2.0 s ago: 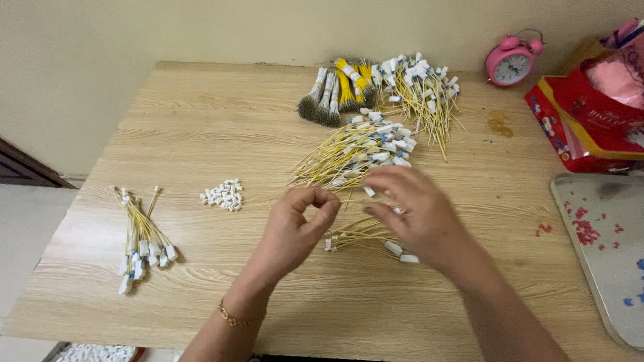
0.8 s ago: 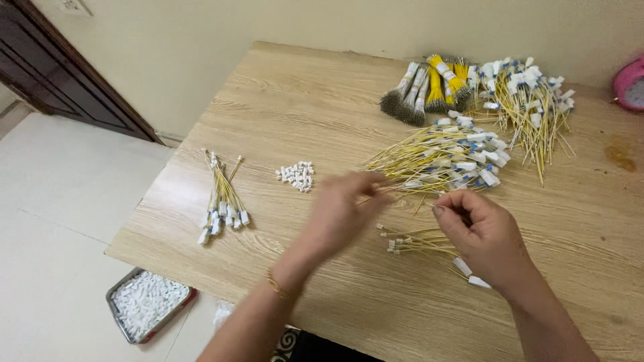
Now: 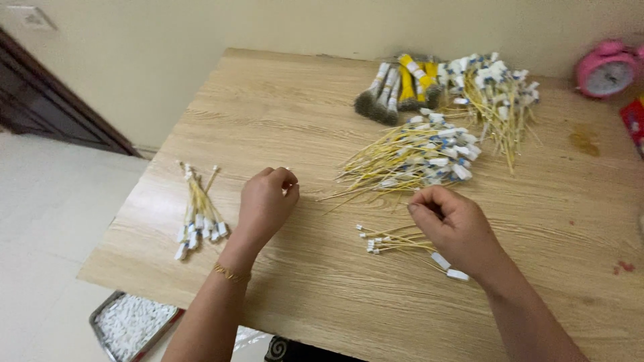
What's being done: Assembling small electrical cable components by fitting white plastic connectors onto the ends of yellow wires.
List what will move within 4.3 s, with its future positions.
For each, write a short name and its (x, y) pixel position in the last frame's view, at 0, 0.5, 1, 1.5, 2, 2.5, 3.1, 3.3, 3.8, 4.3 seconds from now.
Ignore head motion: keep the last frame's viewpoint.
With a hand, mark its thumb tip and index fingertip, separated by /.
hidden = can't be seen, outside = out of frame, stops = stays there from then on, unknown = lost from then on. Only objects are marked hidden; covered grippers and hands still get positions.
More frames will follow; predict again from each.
yellow wire cable with white plug: (425, 206) (416, 211) (427, 215) (431, 215) (433, 215) (432, 216) (428, 215) (424, 227) stops
left hand: (295, 189)/(293, 185) (392, 214)/(392, 203) (396, 215)/(398, 202) (392, 214)/(395, 204) (396, 214)/(400, 205) (401, 212)/(405, 202) (399, 217)/(402, 209) (395, 226)/(399, 222) (390, 235)/(394, 225) (421, 209)/(413, 173)
right hand: (414, 214)/(411, 213) (416, 220)/(411, 222) (413, 220)/(416, 224) (416, 217)/(418, 223) (417, 218)/(421, 223) (413, 217)/(415, 220) (412, 220)/(411, 221) (439, 198)/(435, 192) (469, 163)/(461, 157) (480, 177)/(474, 168)

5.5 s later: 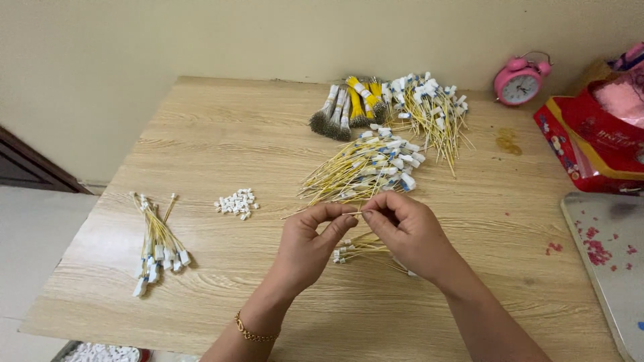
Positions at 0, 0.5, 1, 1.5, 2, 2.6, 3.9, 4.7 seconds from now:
yellow wire cable with white plug: (370, 212) (369, 214) (372, 213) (378, 215) (384, 223) (385, 220) (406, 267) (398, 267)
small white plastic connector: hidden hidden hidden (294, 201) (347, 217) (351, 217) (370, 260) (366, 265)
left hand: (352, 220)/(356, 213) (351, 216)/(354, 218) (259, 211)/(255, 202) (294, 211)/(294, 199) (343, 220)/(349, 212) (345, 219)/(350, 209) (364, 263)/(369, 251) (359, 267)/(364, 259)
right hand: (368, 219)/(364, 219) (367, 224)/(362, 220) (360, 221)/(356, 222) (366, 224)/(363, 224) (372, 230)/(370, 231) (373, 225)/(371, 227) (390, 272)/(390, 276) (381, 275)/(384, 280)

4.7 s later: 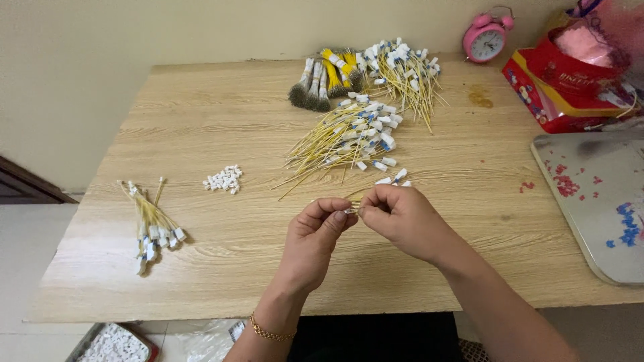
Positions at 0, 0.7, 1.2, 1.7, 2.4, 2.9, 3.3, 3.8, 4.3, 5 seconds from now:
yellow wire cable with white plug: (376, 208) (377, 199) (377, 192) (373, 183) hidden hidden hidden hidden hidden hidden
small white plastic connector: (348, 211) (351, 198) (356, 192) hidden hidden hidden hidden hidden hidden hidden
left hand: (342, 214)/(346, 206) (344, 200)/(348, 193) (349, 199)/(353, 193) (346, 204)/(347, 193) (333, 205)/(330, 188) (358, 183)/(354, 186) (329, 189)/(329, 190) (330, 189)/(332, 183) (330, 184)/(333, 190) (226, 189)/(222, 190)
right hand: (361, 216)/(364, 220) (365, 204)/(367, 209) (363, 198)/(363, 200) (362, 180)/(377, 194) (386, 101)/(379, 107) (361, 176)/(358, 159) (376, 168)/(372, 151) (344, 183)/(339, 181) (343, 188)/(336, 180) (350, 187)/(345, 184)

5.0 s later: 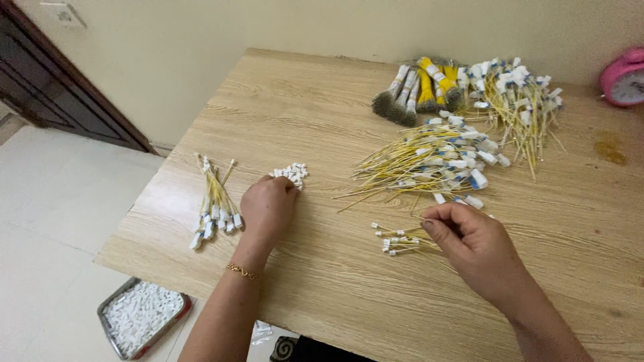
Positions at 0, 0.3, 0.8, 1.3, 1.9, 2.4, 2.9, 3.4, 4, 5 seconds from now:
yellow wire cable with white plug: (441, 220) (450, 221) (451, 229) (452, 232) (454, 238) (452, 239) (467, 250) (467, 250) hidden hidden
yellow wire cable with white plug: hidden hidden hidden hidden hidden hidden hidden (440, 162) (430, 199) (436, 224)
small white plastic connector: hidden hidden (412, 221) (415, 224) (417, 229) (421, 232) hidden hidden hidden hidden
left hand: (294, 192)/(290, 191) (328, 199)/(324, 193) (409, 228)/(414, 214) (411, 232)/(417, 218) (405, 225)/(417, 222) (412, 228)/(422, 225) (403, 236)/(402, 216) (400, 238)/(400, 217) (435, 214)/(433, 191) (397, 222)/(400, 218)
right hand: (429, 228)/(423, 223) (434, 226)/(428, 226) (436, 235)/(432, 237) (436, 236)/(433, 241) (432, 237)/(434, 244) (432, 238)/(437, 246) (484, 184)/(479, 185) (473, 159)/(466, 161) (458, 205)/(448, 187) (410, 221)/(404, 217)

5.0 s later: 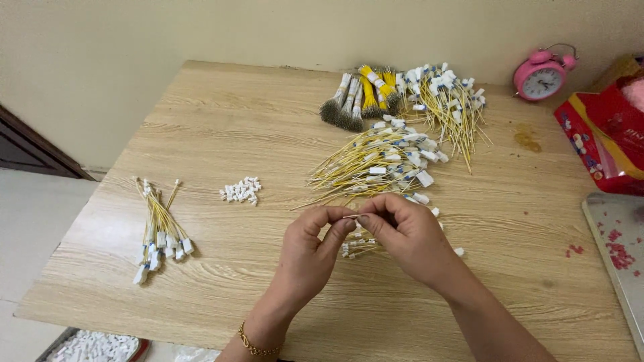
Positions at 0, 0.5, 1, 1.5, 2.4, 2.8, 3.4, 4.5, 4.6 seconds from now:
yellow wire cable with white plug: (387, 221) (385, 223) (396, 225) (400, 218) stops
left hand: (352, 224)/(354, 220) (350, 223)/(351, 233) (262, 204)/(249, 206) (285, 204)/(283, 194) (356, 210)/(358, 202) (361, 213)/(364, 205) (361, 219)/(366, 213) (363, 216)/(368, 210) (360, 215)/(366, 208)
right hand: (363, 221)/(358, 218) (366, 230)/(359, 225) (375, 229)/(372, 232) (381, 224)/(378, 226) (384, 218)/(382, 218) (382, 222)/(382, 223) (385, 222)/(388, 226) (384, 215)/(387, 222) (383, 222)/(386, 224)

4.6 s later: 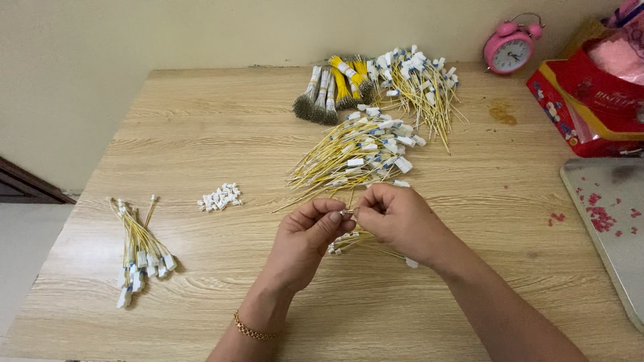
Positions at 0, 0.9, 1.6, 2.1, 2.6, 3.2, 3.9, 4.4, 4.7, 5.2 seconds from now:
yellow wire cable with white plug: (375, 212) (377, 217) (376, 216) (368, 217) (363, 214) (373, 228) (374, 234) (373, 244) stops
yellow wire cable with white plug: hidden hidden hidden hidden hidden hidden hidden (365, 169) (349, 146) (341, 167)
small white plastic connector: (344, 212) (344, 218) (343, 217) (338, 218) (337, 217) (331, 209) hidden hidden hidden hidden
left hand: (336, 214)/(341, 206) (338, 218)/(342, 210) (335, 220)/(340, 211) (329, 217)/(333, 208) (329, 217)/(332, 209) (325, 215)/(329, 209) (330, 219)/(336, 212) (329, 216)/(334, 204) (312, 165)/(313, 144) (358, 175)/(356, 182)
right hand: (358, 218)/(362, 220) (358, 224)/(362, 227) (356, 226)/(361, 230) (342, 230)/(347, 230) (341, 223)/(348, 225) (348, 208)/(343, 209) (345, 214)/(346, 217) (400, 168)/(402, 157) (393, 154)/(392, 138) (376, 156)/(375, 153)

